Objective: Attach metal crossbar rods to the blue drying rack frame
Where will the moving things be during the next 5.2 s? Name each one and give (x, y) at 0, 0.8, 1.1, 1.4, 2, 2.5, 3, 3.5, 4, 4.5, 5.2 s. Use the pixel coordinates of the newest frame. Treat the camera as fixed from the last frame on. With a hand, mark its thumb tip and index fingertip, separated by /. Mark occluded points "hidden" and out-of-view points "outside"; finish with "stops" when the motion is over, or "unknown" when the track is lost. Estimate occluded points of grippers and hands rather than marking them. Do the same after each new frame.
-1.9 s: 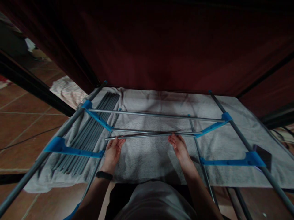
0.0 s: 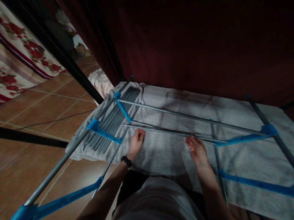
left hand: (144, 134)/(144, 133) (142, 136)/(146, 131) (140, 135)/(145, 129) (140, 134)/(145, 129) (131, 129)/(131, 125) (132, 127)/(127, 125) (131, 125)/(127, 123) (130, 122)/(126, 120) (130, 120)/(126, 119) (129, 118)/(125, 119) (129, 118)/(124, 118)
right hand: (191, 138)/(194, 139) (190, 138)/(193, 140) (190, 139)/(194, 141) (190, 139)/(194, 141) (192, 138)/(195, 139) (191, 138)/(194, 138) (198, 140)/(199, 140) (223, 148)/(230, 145) (220, 147)/(229, 143) (219, 147)/(230, 142) (217, 146)/(229, 142)

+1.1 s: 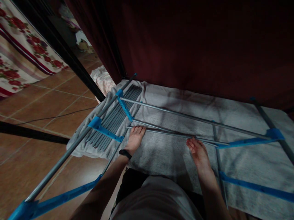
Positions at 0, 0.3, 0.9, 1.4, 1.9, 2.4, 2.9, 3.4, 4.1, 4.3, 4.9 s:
silver metal crossbar rod: (173, 134) (173, 133) (172, 133) (170, 133) (169, 131) (169, 129) stops
left hand: (141, 134)/(146, 129) (141, 133)/(146, 128) (132, 128)/(132, 124) (133, 126)/(128, 123) (132, 124)/(128, 121) (131, 120)/(128, 119) (131, 118)/(127, 118) (131, 117)/(126, 117) (130, 116)/(126, 116) (131, 118)/(125, 118) (127, 117)/(124, 117)
right hand: (192, 140)/(195, 142) (192, 140)/(195, 142) (193, 140)/(196, 141) (193, 139)/(195, 139) (199, 141)/(201, 141) (225, 150)/(232, 147) (222, 149)/(231, 145) (220, 149)/(232, 145) (219, 148)/(231, 144) (218, 149)/(232, 146) (191, 142)/(189, 133)

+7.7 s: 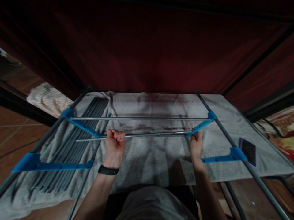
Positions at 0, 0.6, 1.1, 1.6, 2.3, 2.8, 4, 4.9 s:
silver metal crossbar rod: (137, 136) (142, 133) (140, 131) (140, 129) (140, 128) (140, 127) (142, 128) (144, 129)
left hand: (106, 128)/(113, 133) (109, 125)/(114, 130) (106, 126)/(109, 126) (109, 124)/(111, 126) (68, 122)/(78, 120) (74, 121)/(77, 121) (81, 122)/(77, 123) (83, 123)/(76, 121)

